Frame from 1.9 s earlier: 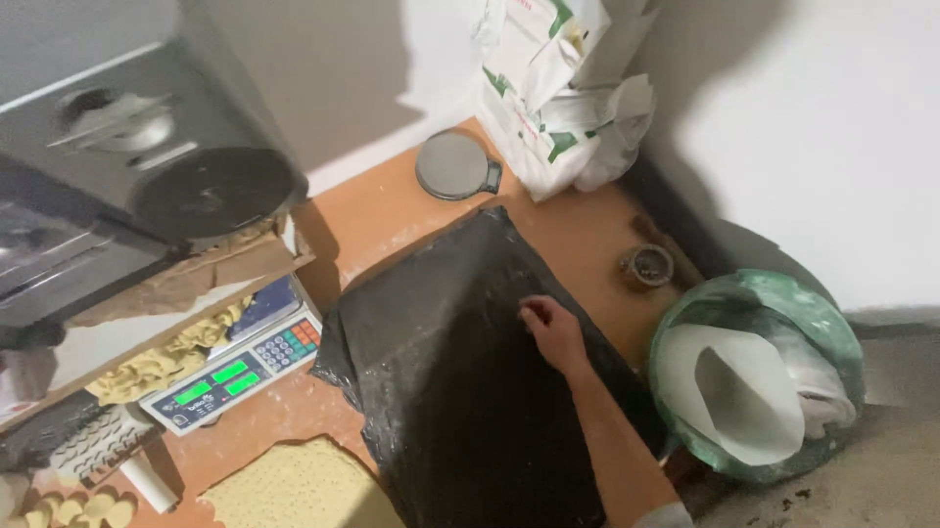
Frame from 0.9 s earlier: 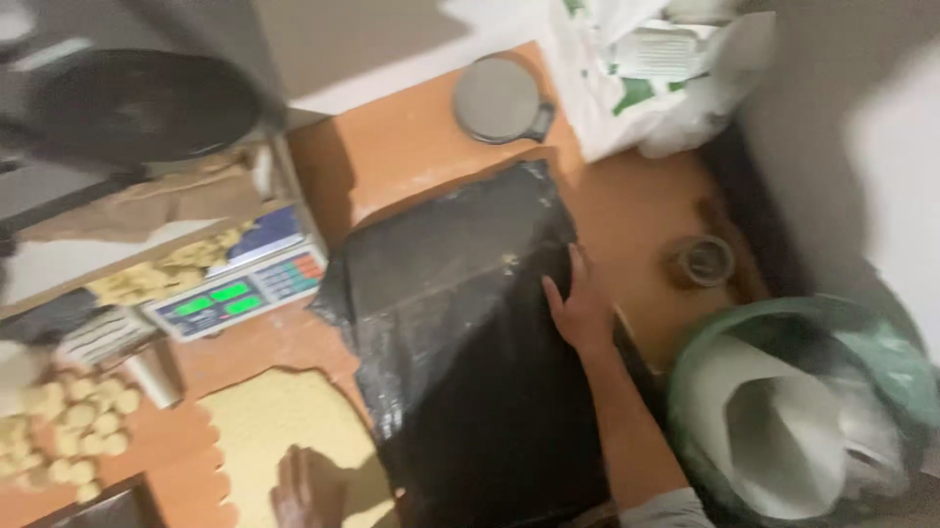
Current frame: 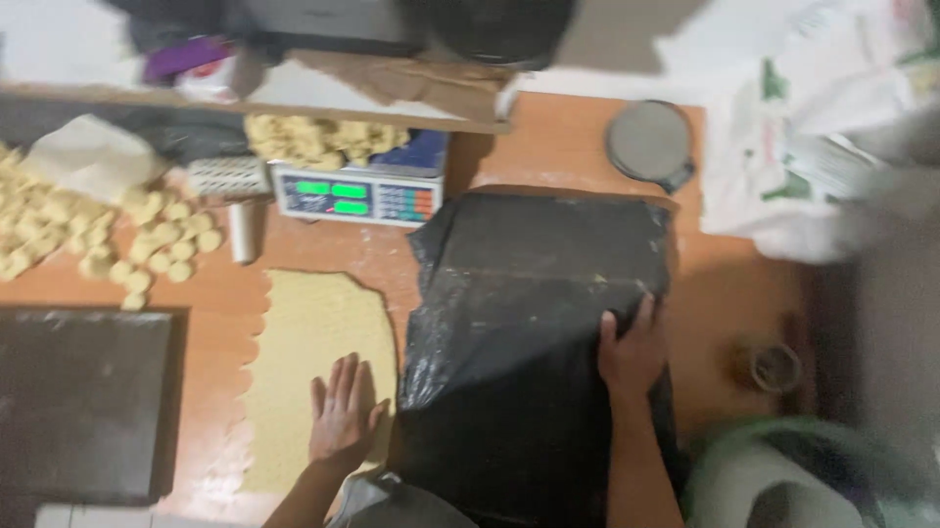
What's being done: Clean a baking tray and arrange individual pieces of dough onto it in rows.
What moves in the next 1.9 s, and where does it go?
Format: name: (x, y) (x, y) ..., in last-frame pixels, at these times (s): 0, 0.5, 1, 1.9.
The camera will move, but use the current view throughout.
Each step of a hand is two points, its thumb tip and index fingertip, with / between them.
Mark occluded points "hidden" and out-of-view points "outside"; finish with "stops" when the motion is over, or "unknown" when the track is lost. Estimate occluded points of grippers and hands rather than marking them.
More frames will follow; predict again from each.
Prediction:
folded white paper wrapper: (849, 161) (849, 161) (814, 147) hidden
right hand: (607, 313)/(654, 295) (769, 140)/(886, 125) (752, 148)/(808, 129) (410, 390)/(408, 349)

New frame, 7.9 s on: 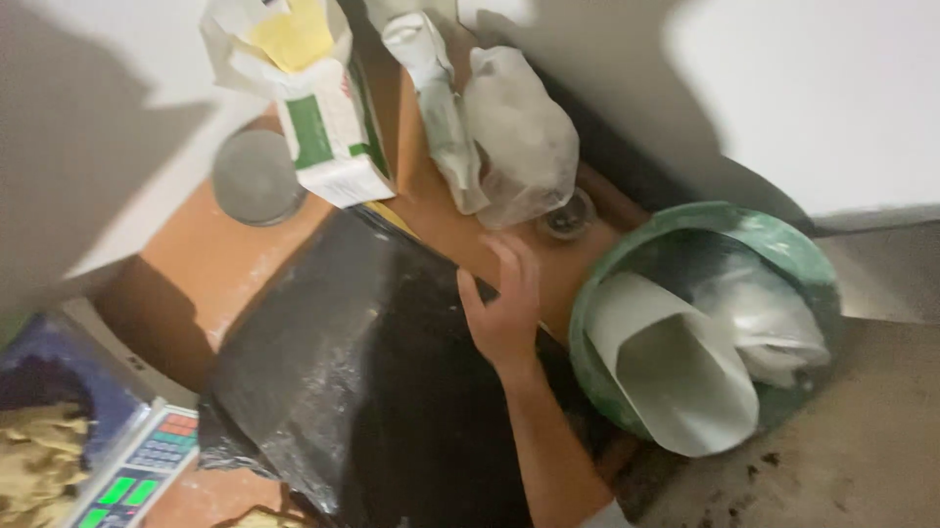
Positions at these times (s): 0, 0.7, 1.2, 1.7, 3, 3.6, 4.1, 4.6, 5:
green plastic basin with scoop and bag: (705, 326) (557, 227) (452, 218) (536, 136) (536, 136) (536, 136) (536, 136) hidden hidden
red-printed plastic wrapper with fat: hidden hidden (652, 270) (673, 292) outside outside outside outside outside
right hand: (465, 272)/(493, 238) (535, 369)/(527, 367) (496, 356)/(481, 346) (614, 273)/(630, 263) outside outside outside outside outside

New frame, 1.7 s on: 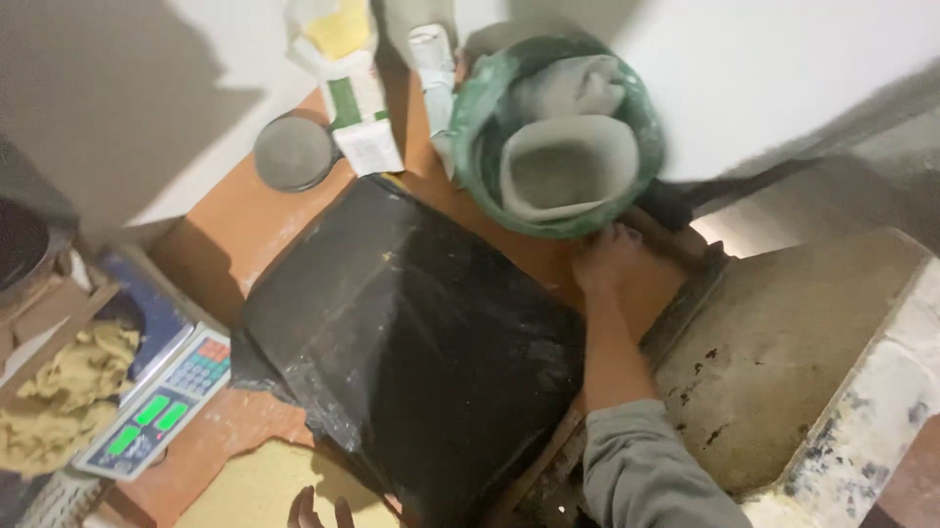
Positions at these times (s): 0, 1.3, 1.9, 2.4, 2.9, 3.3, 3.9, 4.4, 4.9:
red-printed plastic wrapper with fat: (627, 235) outside outside outside outside outside outside outside outside
left hand: (340, 497)/(306, 489) outside outside outside outside outside outside outside outside
right hand: (583, 230)/(597, 223) outside outside outside outside outside outside outside outside

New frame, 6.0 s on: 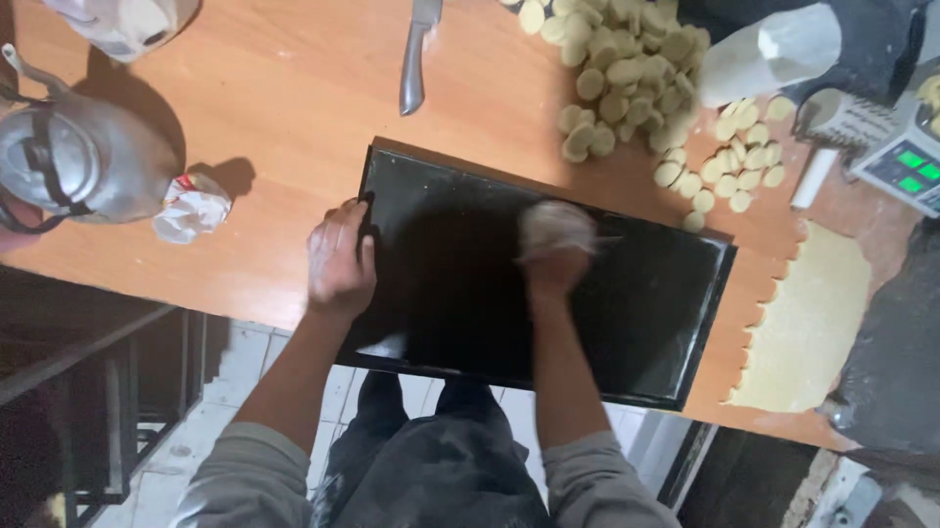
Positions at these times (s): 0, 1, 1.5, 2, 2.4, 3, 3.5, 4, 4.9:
red-printed plastic wrapper with fat: (557, 232) (511, 349) (705, 329) (559, 312) (683, 366) (585, 330) (661, 264) (636, 224) (444, 199)
black baking tray: (529, 276) (503, 272) (486, 280) (472, 301) (478, 277) (487, 277) (505, 278) (533, 259) (542, 261)
left hand: (367, 240)/(361, 203) (365, 242)/(340, 204) (363, 260)/(348, 232) (354, 269)/(339, 241) (355, 261)/(341, 232) (370, 246)/(361, 220) (391, 252)/(361, 214) (405, 221)/(380, 176) (391, 221)/(376, 183)
right hand: (530, 252)/(539, 237) (498, 361)/(495, 340) (682, 339)/(694, 328) (573, 318)/(589, 302) (596, 382)/(613, 366) (582, 333)/(592, 321) (652, 272)/(653, 265) (593, 249)/(588, 241) (429, 216)/(427, 208)

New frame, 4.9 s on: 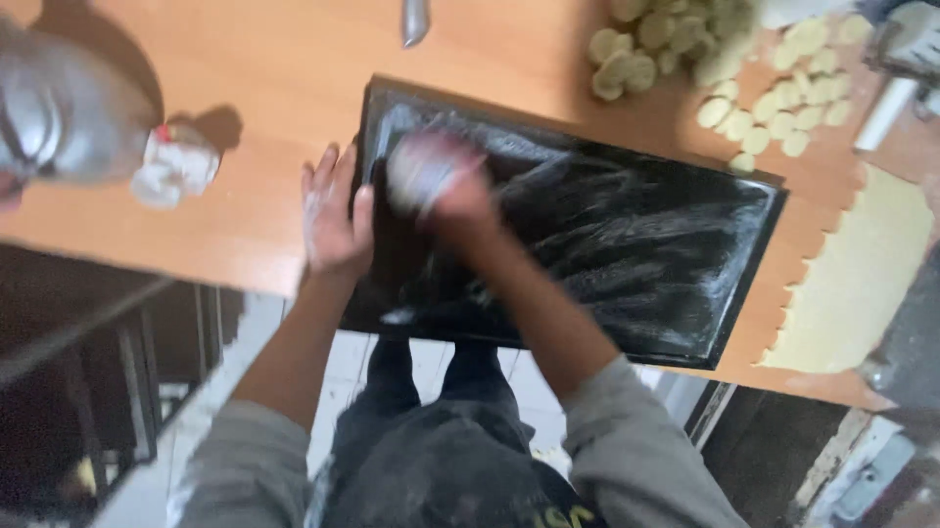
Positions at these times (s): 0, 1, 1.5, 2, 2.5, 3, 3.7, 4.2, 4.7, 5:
red-printed plastic wrapper with fat: (430, 170) (777, 251) (397, 358) (738, 386) (413, 351) (429, 330) (782, 358) (854, 292) stops
black baking tray: (551, 235) (537, 271) (541, 262) (530, 283) (543, 292) (553, 282) (496, 321) (541, 308) stops
handful of round dough pieces: hidden hidden hidden hidden hidden hidden hidden (582, 211) (599, 177) (609, 163)
left hand: (367, 196)/(351, 155) (387, 226)/(364, 188) (381, 256)/(367, 222) (386, 269)/(369, 235) (384, 274)/(373, 245) (386, 279)/(375, 249) (364, 304)/(343, 281) (490, 289)/(454, 254) (609, 202)/(596, 142) (613, 176)/(603, 140)
right hand: (414, 190)/(413, 181) (744, 233)/(747, 224) (386, 375)/(385, 354) (714, 375)/(712, 375) (407, 349)/(398, 331) (402, 348)/(398, 327) (816, 360)/(795, 335) (733, 281)/(735, 262) (749, 240)/(765, 235) (749, 218)/(787, 210)

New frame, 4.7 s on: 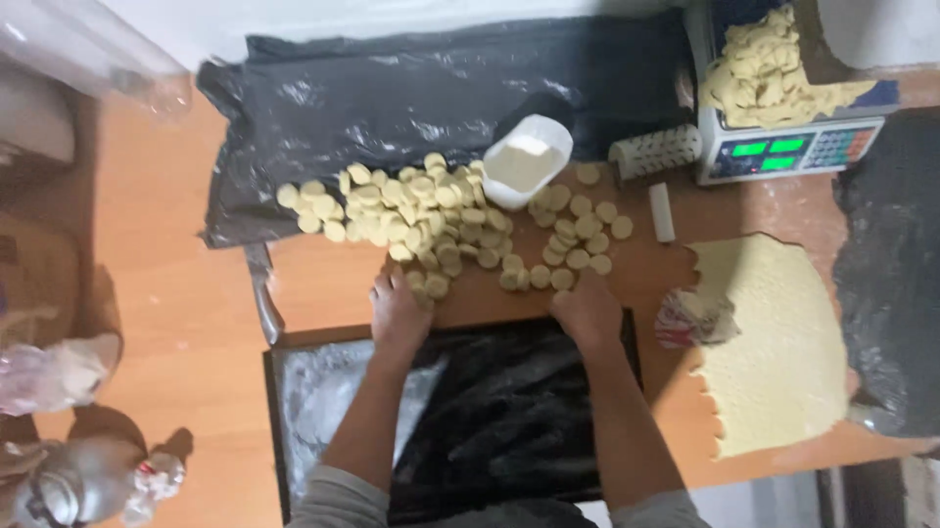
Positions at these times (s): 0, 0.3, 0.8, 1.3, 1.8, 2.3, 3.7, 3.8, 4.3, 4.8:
handful of round dough pieces: (421, 285) (426, 270) (427, 272) (423, 268) (447, 275) (436, 293) (438, 408) (442, 417) (461, 428) (459, 412)
left hand: (433, 303)/(397, 262) (427, 281)/(405, 258) (432, 286)/(407, 258) (438, 270)/(396, 254) (437, 280)/(418, 264) (408, 271)/(428, 268) (443, 374)/(473, 383) (446, 380)/(475, 385) (443, 394)/(478, 395) (442, 381)/(475, 383)
right hand: (555, 294)/(576, 284) (551, 276)/(584, 256) (473, 281)/(505, 235) (476, 276)/(487, 246) (458, 278)/(472, 253) (420, 304)/(422, 290) (426, 430)/(417, 403) (429, 428)/(414, 395) (549, 244)/(567, 231) (544, 239)/(554, 201)

